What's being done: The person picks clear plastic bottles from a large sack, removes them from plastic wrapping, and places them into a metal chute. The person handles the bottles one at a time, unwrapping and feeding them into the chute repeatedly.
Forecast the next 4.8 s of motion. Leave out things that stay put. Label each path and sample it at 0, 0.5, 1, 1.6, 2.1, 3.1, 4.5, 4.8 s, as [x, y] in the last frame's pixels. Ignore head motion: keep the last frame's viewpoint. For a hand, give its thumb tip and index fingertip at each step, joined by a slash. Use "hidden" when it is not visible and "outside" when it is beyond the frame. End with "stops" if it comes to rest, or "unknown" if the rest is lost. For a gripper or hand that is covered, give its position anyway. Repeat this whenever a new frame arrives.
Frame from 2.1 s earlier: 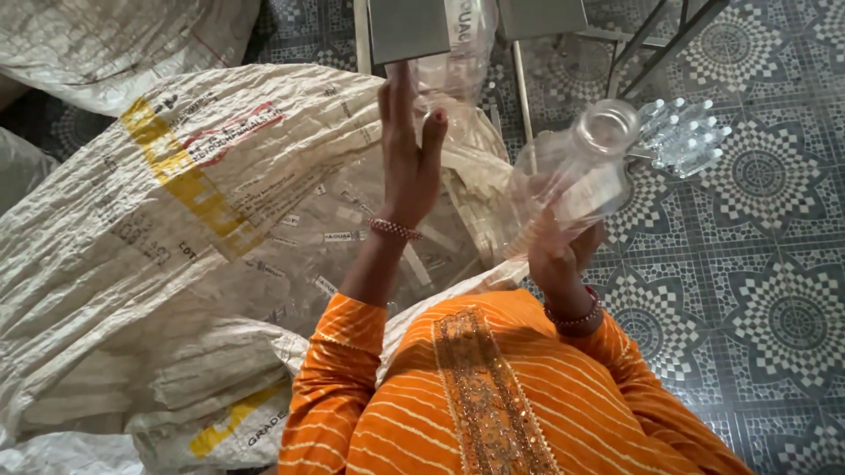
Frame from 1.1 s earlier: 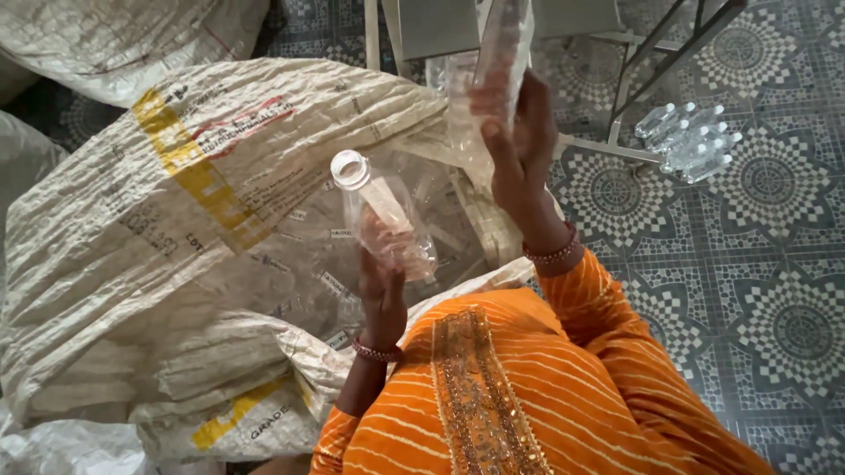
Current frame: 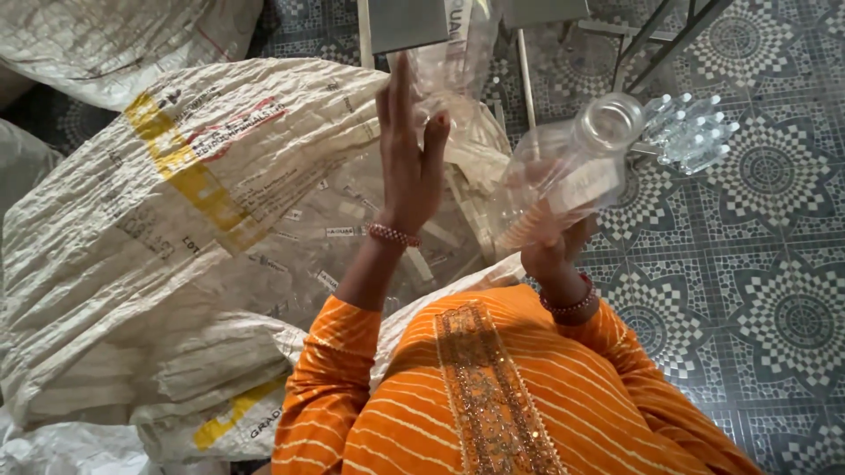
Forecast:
clear plastic bottle with white label: [452, 55] [449, 111] [465, 114] [399, 186] [393, 186] [447, 62] [391, 176] [447, 146]
clear plastic bottle with white label: [565, 178] [564, 175] [649, 218] [490, 96] [480, 92] [589, 170] [497, 105] [604, 176]
left hand: [442, 112]/[399, 56] [426, 197]/[395, 138] [444, 200]/[409, 144] [408, 247]/[376, 201] [403, 245]/[368, 201] [432, 123]/[400, 69] [396, 246]/[362, 207] [420, 231]/[397, 177]
right hand: [550, 236]/[569, 185] [550, 212]/[556, 161] [595, 230]/[578, 183] [488, 162]/[494, 111] [483, 148]/[485, 98] [604, 203]/[558, 155] [498, 173]/[516, 111] [568, 217]/[588, 179]

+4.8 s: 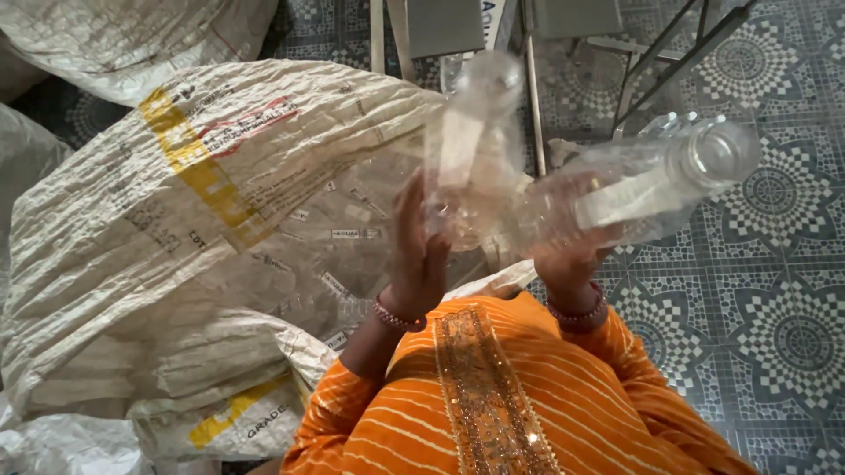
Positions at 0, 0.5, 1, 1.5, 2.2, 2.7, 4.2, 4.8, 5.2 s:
clear plastic bottle with white label: [471, 152] [476, 60] [498, 140] [404, 179] [434, 181] [480, 83] [411, 200] [452, 176] [491, 84]
clear plastic bottle with white label: [623, 189] [599, 191] [621, 174] [522, 119] [582, 178] [620, 183] [519, 90] [609, 197] [608, 191]
left hand: [439, 235]/[419, 180] [448, 119]/[427, 68] [449, 239]/[434, 187] [406, 257]/[389, 206] [419, 253]/[395, 208] [451, 170]/[429, 116] [445, 262]/[393, 211] [462, 247]/[410, 192] [492, 160]/[447, 98]
right hand: [585, 227]/[606, 190] [597, 228]/[593, 183] [595, 221]/[593, 176] [525, 189]/[539, 134] [588, 217]/[556, 177] [598, 228]/[602, 176] [513, 129]/[523, 84] [559, 215]/[559, 172] [575, 229]/[603, 184]

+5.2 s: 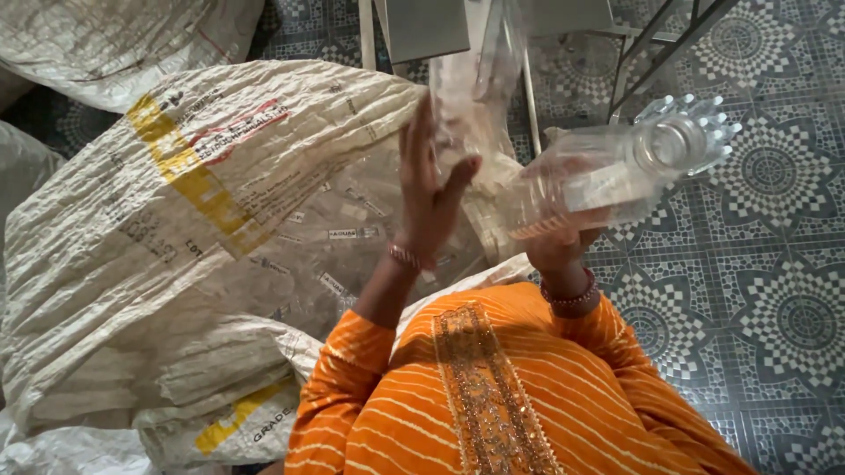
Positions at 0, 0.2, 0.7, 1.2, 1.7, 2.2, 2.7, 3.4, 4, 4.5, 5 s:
clear plastic bottle with white label: [473, 77] [478, 59] [436, 174] [413, 187] [480, 134] [475, 82] [396, 191] [423, 190] [465, 72] [460, 166] [395, 199]
clear plastic bottle with white label: [597, 181] [587, 172] [569, 148] [498, 77] [608, 179] [586, 183] [502, 104] [567, 160] [588, 178] [605, 169] [503, 89]
left hand: [478, 154]/[429, 93] [479, 130]/[431, 69] [446, 245]/[391, 194] [431, 250]/[378, 203] [469, 213]/[422, 151] [471, 159]/[426, 102] [419, 248]/[374, 204] [432, 247]/[384, 202] [470, 136]/[421, 76] [455, 234]/[409, 186] [420, 259]/[375, 217]
right hand: [565, 220]/[592, 174] [558, 222]/[600, 179] [549, 199]/[552, 152] [501, 118]/[508, 73] [619, 210]/[586, 165] [558, 234]/[586, 179] [512, 172]/[523, 108] [556, 187]/[550, 140] [568, 231]/[590, 179] [610, 209]/[585, 159] [507, 147]/[538, 93]

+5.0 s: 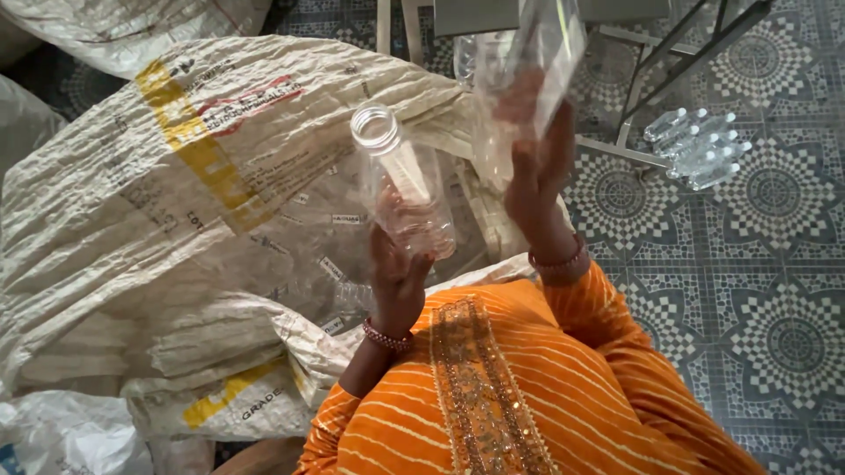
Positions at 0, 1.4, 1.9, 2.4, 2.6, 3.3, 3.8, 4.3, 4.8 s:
clear plastic bottle with white label: [407, 189] [488, 68] [425, 172] [419, 176] [409, 174] [483, 76] [495, 122] [526, 171] [409, 180]
clear plastic bottle with white label: [526, 79] [589, 167] [547, 122] [523, 73] [539, 116] [608, 187] [612, 188] [697, 230] [534, 106]
left hand: [429, 250]/[386, 206] [482, 137]/[440, 81] [447, 239]/[396, 195] [438, 246]/[395, 198] [434, 240]/[383, 195] [482, 135]/[434, 73] [478, 212]/[435, 146] [495, 243]/[458, 180] [437, 253]/[379, 206]
right hand: [526, 139]/[561, 85] [575, 225]/[586, 166] [536, 191]/[563, 138] [517, 115]/[530, 64] [518, 180]/[537, 139] [578, 229]/[595, 181] [615, 214]/[598, 174] [619, 227]/[615, 183] [519, 181]/[562, 112]

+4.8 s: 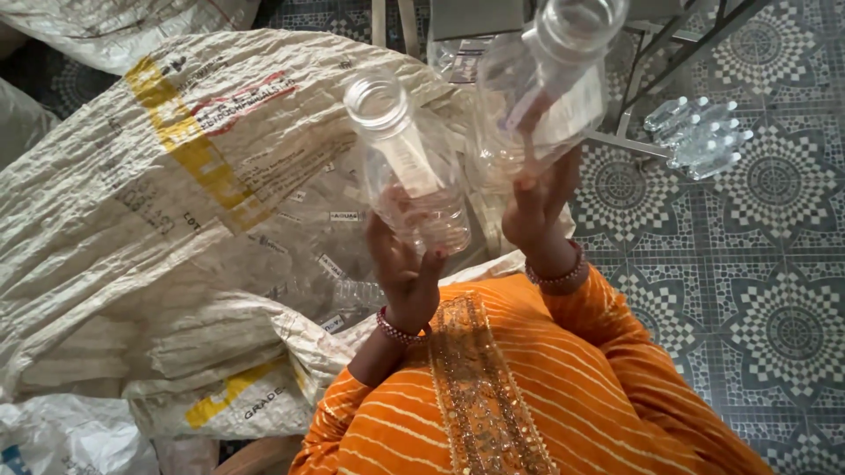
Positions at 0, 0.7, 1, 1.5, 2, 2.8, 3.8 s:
clear plastic bottle with white label: [412, 174] [422, 161] [404, 168] [507, 94] [506, 75] [411, 171] [467, 154]
clear plastic bottle with white label: [541, 99] [517, 67] [566, 133] [628, 188] [627, 176] [526, 76] [643, 163]
left hand: [440, 248]/[381, 201] [442, 244]/[386, 197] [440, 244]/[387, 194] [493, 179]/[444, 114] [495, 142]/[455, 78] [436, 236]/[383, 191] [462, 235]/[414, 175]
right hand: [525, 176]/[570, 105] [510, 111]/[525, 61] [553, 185]/[582, 138] [580, 216]/[608, 174] [583, 217]/[609, 176] [521, 114]/[543, 60] [606, 216]/[609, 180]

